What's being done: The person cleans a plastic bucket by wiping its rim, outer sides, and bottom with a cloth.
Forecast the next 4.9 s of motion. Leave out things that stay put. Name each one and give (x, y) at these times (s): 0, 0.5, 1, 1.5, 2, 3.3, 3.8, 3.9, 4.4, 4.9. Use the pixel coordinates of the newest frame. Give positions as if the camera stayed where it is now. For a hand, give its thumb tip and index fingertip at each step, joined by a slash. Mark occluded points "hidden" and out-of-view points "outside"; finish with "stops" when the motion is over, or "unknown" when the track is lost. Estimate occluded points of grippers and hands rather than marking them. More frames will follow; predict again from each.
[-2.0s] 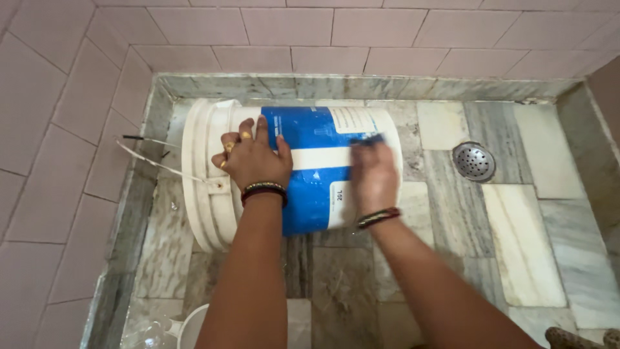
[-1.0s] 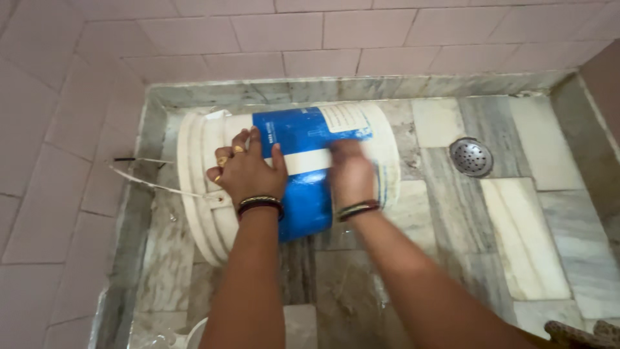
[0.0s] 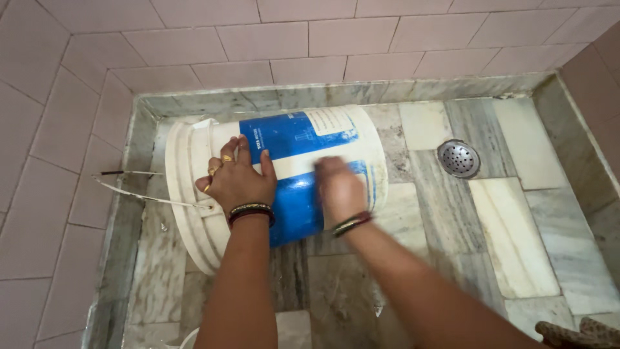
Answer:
white plastic bucket with blue label: (276, 182) (275, 183) (278, 180) (277, 181) (285, 182) (316, 182) (316, 179) (317, 179) (318, 177) (313, 190)
small dark blue scrubbing cloth: (325, 167) (352, 144) (359, 100) (309, 118) (235, 132) (298, 131) (349, 154) (365, 120) (292, 181) (383, 143)
left hand: (262, 154)/(240, 138) (262, 155)/(240, 141) (267, 160)/(245, 140) (258, 180)/(245, 157) (267, 197)/(254, 176) (232, 181)/(234, 197) (231, 176)/(229, 189) (232, 178)/(230, 190) (232, 175)/(232, 189) (242, 182)/(205, 185)
right hand: (324, 170)/(318, 163) (350, 149)/(346, 142) (357, 100)/(359, 99) (313, 125)/(311, 121) (231, 134)/(241, 133) (296, 129)/(297, 126) (355, 166)/(349, 139) (366, 123)/(370, 107) (307, 193)/(291, 161) (382, 154)/(378, 126)

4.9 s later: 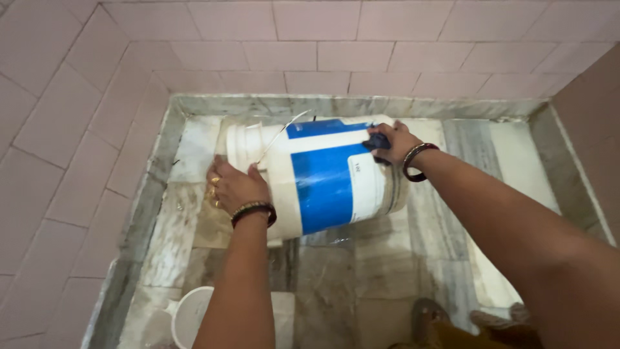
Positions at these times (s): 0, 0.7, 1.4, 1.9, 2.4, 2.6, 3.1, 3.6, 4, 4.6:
white plastic bucket with blue label: (312, 178) (277, 173) (278, 169) (277, 164) stops
small dark blue scrubbing cloth: (377, 143) (362, 148) (362, 138) (365, 152) (364, 171) (359, 136) (363, 127) (354, 146) (363, 180) (358, 168)
left hand: (252, 165)/(220, 166) (339, 163)/(326, 138) (335, 148)/(324, 127) (336, 144)/(324, 123) (335, 142)/(323, 122) (335, 141)/(323, 122) (336, 143)/(324, 121) (337, 140)/(325, 119) (338, 137)/(325, 120) (332, 138)/(327, 119)
right hand: (376, 153)/(374, 128) (356, 151)/(358, 134) (359, 142)/(362, 131) (366, 159)/(363, 152) (366, 178)/(361, 172) (359, 139)/(359, 133) (362, 128)/(361, 122) (360, 161)/(356, 157) (367, 195)/(357, 194) (357, 194)/(347, 186)

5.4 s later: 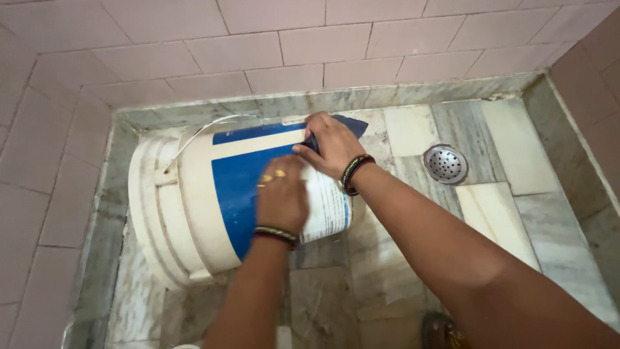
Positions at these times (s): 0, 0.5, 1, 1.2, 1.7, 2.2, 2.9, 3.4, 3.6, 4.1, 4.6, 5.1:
white plastic bucket with blue label: (242, 197) (252, 191) (253, 193) (252, 193) (252, 187) (251, 182) (255, 177) (268, 217) (260, 219) (249, 205) (247, 207) (258, 225)
small dark blue scrubbing cloth: (339, 131) (300, 153) (313, 137) (307, 173) (293, 174) (291, 153) (347, 123) (358, 139) (339, 152) (355, 178) (341, 168) (348, 187)
left hand: (304, 182)/(300, 162) (248, 165)/(232, 140) (244, 162)/(233, 140) (244, 163)/(232, 140) (247, 158)/(237, 135) (250, 156)/(240, 131) (209, 193)/(145, 177) (208, 177)/(159, 163) (313, 193)/(295, 163) (314, 170)/(299, 147) (307, 177)/(295, 150) (214, 201)/(137, 192)
right hand: (297, 149)/(311, 135) (272, 173)/(282, 145) (273, 161)/(278, 130) (292, 221)/(272, 185) (275, 221)/(260, 181) (282, 196)/(263, 155) (334, 126)/(345, 106) (346, 145)/(358, 141) (327, 146)/(325, 142) (344, 223)/(325, 189) (325, 216)/(312, 172) (336, 224)/(315, 199)

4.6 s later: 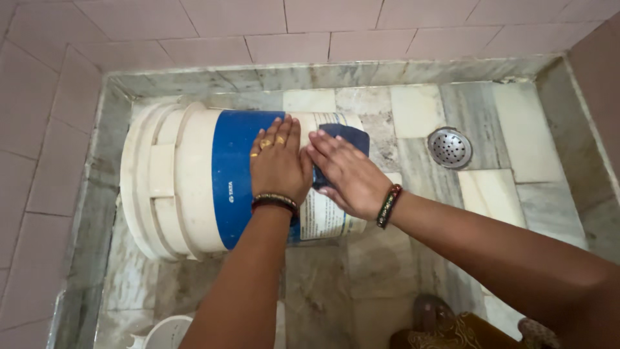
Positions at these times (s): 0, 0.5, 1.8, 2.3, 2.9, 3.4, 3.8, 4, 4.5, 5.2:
white plastic bucket with blue label: (244, 180) (266, 192) (284, 197) (280, 195) (275, 190) (277, 194) (285, 206) (284, 211) (289, 209) (307, 177)
small dark blue scrubbing cloth: (343, 143) (349, 163) (304, 189) (283, 170) (299, 166) (303, 147) (303, 179) (322, 154) (258, 180) (298, 130)
left hand: (307, 152)/(296, 123) (210, 172)/(128, 159) (235, 260)/(190, 256) (232, 262)/(171, 247) (221, 169)/(208, 154) (203, 192)/(208, 169) (213, 217)/(214, 193) (213, 224)/(215, 200) (203, 223)/(198, 203) (216, 226)/(201, 225)
right hand: (324, 193)/(313, 147) (335, 201)/(315, 175) (313, 194)/(304, 188) (290, 176)/(284, 171) (289, 187)/(292, 179) (313, 164)/(295, 148) (274, 188)/(269, 169) (323, 164)/(313, 149) (211, 198)/(208, 168) (297, 155)/(290, 134)

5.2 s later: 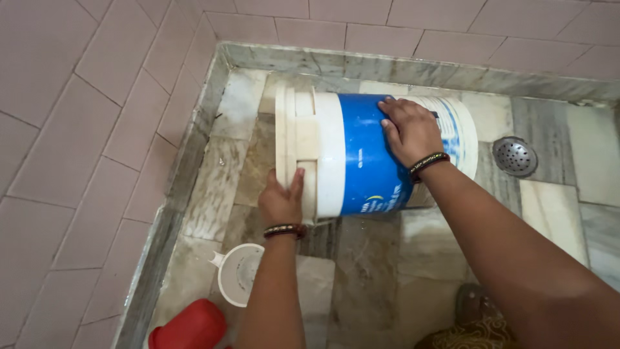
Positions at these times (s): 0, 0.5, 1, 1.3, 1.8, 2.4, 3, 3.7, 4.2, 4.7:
white plastic bucket with blue label: (370, 155) (370, 166) (370, 160) (365, 123) (385, 118) (385, 122) (385, 122) (382, 117) (370, 114) (378, 120)
small dark blue scrubbing cloth: (389, 101) (363, 142) (465, 142) (484, 74) (348, 156) (240, 282) (276, 228) (349, 118) (381, 7) (317, 44)
white plastic mug: (241, 274) (241, 274) (241, 274) (241, 274) (241, 274) (245, 288) (257, 274) (253, 253) stops
left hand: (303, 172)/(284, 172) (306, 159)/(287, 161) (309, 173)/(292, 176) (290, 181)/(278, 186) (305, 157)/(310, 160) (233, 274)/(216, 264) (229, 270)/(220, 257) (320, 72)/(305, 56) (300, 80)/(288, 54) (316, 87)/(295, 60)
right hand: (384, 123)/(381, 104) (353, 167)/(345, 141) (465, 121)/(468, 136) (450, 73)/(487, 70) (340, 154)/(344, 143) (252, 293)/(241, 277) (251, 295)/(249, 282) (340, 127)/(332, 82) (379, 4)/outside (313, 42)/(306, 30)

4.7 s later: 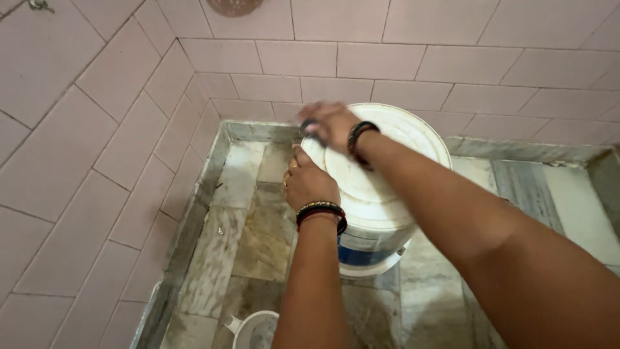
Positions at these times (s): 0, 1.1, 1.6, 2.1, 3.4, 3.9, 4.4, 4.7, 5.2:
white plastic bucket with blue label: (373, 189) (376, 186) (375, 191) (373, 202) (389, 230) (392, 222) (389, 229) (385, 227) (400, 244)
small dark blue scrubbing cloth: (312, 129) (414, 176) (314, 125) (324, 130) (327, 158) (414, 156) (347, 224) (412, 202) (416, 236)
left hand: (312, 166)/(292, 144) (316, 160)/(303, 138) (314, 164)/(302, 140) (320, 185)/(298, 178) (334, 176)/(319, 171) (331, 169)/(315, 169) (331, 171)/(324, 171) (328, 180)/(320, 172) (343, 205)/(336, 192)
right hand: (309, 128)/(302, 118) (431, 191)/(399, 169) (312, 126)/(307, 111) (323, 136)/(317, 126) (333, 163)/(317, 152) (419, 165)/(404, 142) (358, 238)/(342, 195) (421, 228)/(393, 208) (418, 233)/(412, 225)

